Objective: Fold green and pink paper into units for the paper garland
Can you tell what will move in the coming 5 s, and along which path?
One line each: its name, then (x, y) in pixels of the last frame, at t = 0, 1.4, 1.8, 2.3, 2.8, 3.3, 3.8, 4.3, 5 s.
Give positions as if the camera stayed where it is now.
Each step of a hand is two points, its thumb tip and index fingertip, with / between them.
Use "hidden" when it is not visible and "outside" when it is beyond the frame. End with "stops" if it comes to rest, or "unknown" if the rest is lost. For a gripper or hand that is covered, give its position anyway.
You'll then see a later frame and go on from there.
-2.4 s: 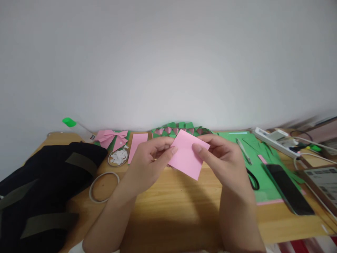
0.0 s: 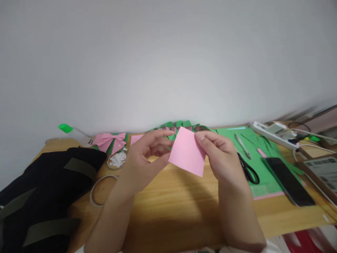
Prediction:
pink paper sheet: (188, 152) (197, 186) (194, 185) (186, 172) (185, 169) (185, 166) (185, 167) (187, 167) (186, 170)
left hand: (175, 153)/(175, 134) (165, 154)/(185, 160) (158, 151)/(178, 153) (177, 156)/(180, 147) (176, 152)/(180, 139) (176, 150)/(179, 139) (175, 147)/(180, 141) (175, 149)/(182, 147) (181, 152)/(184, 150)
right hand: (195, 133)/(192, 146) (199, 149)/(192, 156) (201, 151)/(192, 147) (193, 152)/(187, 142) (194, 144)/(187, 133) (194, 148)/(191, 127) (193, 146)/(188, 131) (191, 145)/(188, 130) (184, 144)/(185, 148)

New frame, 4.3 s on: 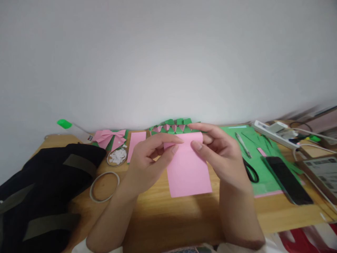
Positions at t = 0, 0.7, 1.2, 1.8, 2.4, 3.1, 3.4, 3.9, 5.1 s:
pink paper sheet: (187, 164) (187, 168) (190, 168) (184, 171) (173, 150) (171, 136) (172, 137) (173, 138) (179, 144)
left hand: (176, 147)/(183, 145) (181, 150)/(184, 147) (175, 143)/(178, 150) (174, 143)/(177, 148) (153, 129)/(156, 129) (175, 152)/(171, 124) (173, 147)/(172, 127) (172, 145)/(171, 128) (175, 148)/(177, 134)
right hand: (192, 142)/(189, 128) (185, 141)/(186, 146) (190, 141)/(190, 146) (191, 140)/(191, 146) (190, 156)/(178, 152) (185, 142)/(186, 151) (186, 140)/(187, 148) (187, 140)/(187, 150) (192, 135)/(193, 145)

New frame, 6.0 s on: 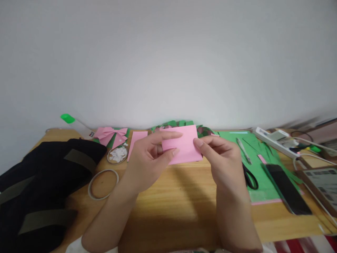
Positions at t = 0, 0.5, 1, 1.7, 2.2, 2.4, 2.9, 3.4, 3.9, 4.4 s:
pink paper sheet: (182, 145) (182, 144) (180, 144) (176, 139) (177, 140) (178, 141) (184, 149) (189, 143) (184, 140) (184, 139)
left hand: (177, 149)/(182, 137) (178, 149)/(183, 137) (177, 148)/(183, 143) (176, 143)/(180, 138) (176, 144)/(179, 135) (177, 145)/(180, 132) (183, 152)/(178, 125) (186, 155)/(185, 137) (181, 150)/(178, 130) (182, 149)/(175, 128)
right hand: (194, 141)/(196, 150) (193, 140)/(196, 149) (191, 139)/(194, 151) (175, 154)/(181, 160) (175, 158)/(182, 165) (178, 153)/(187, 166) (184, 148)/(184, 149) (192, 141)/(192, 140) (186, 157)/(190, 161) (182, 153)/(183, 154)

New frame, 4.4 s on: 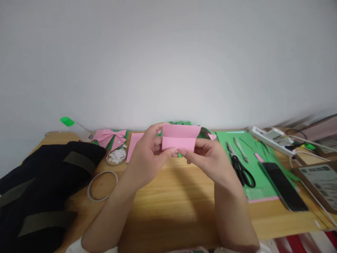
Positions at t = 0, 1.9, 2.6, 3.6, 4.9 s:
pink paper sheet: (180, 138) (181, 162) (192, 137) (189, 140) (198, 152)
left hand: (178, 149)/(171, 128) (167, 158)/(182, 146) (183, 162)/(184, 133) (180, 162)/(182, 130) (178, 153)/(178, 152)
right hand: (178, 152)/(180, 153) (201, 160)/(203, 139) (206, 142)/(204, 132) (193, 158)/(202, 143) (191, 158)/(196, 149)

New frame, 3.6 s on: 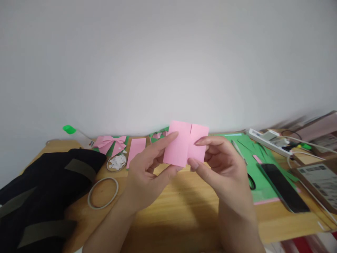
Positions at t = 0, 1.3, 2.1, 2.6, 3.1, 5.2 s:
pink paper sheet: (186, 144) (195, 155) (194, 164) (192, 164) (190, 159) (191, 159)
left hand: (178, 164)/(178, 135) (176, 156)/(176, 155) (179, 157)/(177, 154) (184, 158)/(184, 152) (178, 151)/(181, 150) (181, 153)/(184, 148)
right hand: (190, 160)/(197, 146) (189, 160)/(193, 152) (191, 158)/(193, 165) (190, 158)/(190, 164) (190, 159)/(188, 159) unknown

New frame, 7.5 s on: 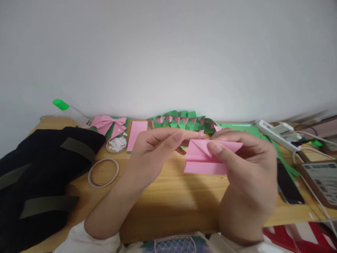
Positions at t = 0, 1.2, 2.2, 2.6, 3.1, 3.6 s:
pink paper sheet: (209, 156) (186, 152) (195, 168) (197, 165) (198, 161) (199, 159)
left hand: (190, 133)/(205, 138) (192, 141)/(191, 152) (190, 159)/(173, 170) (204, 174)/(179, 173) (201, 154)/(182, 168) (198, 157)/(171, 163)
right hand: (206, 145)/(213, 144) (202, 146)/(203, 152) (196, 148)/(200, 154) (203, 143)/(205, 150) (207, 141)/(210, 148) (207, 139)/(210, 146)

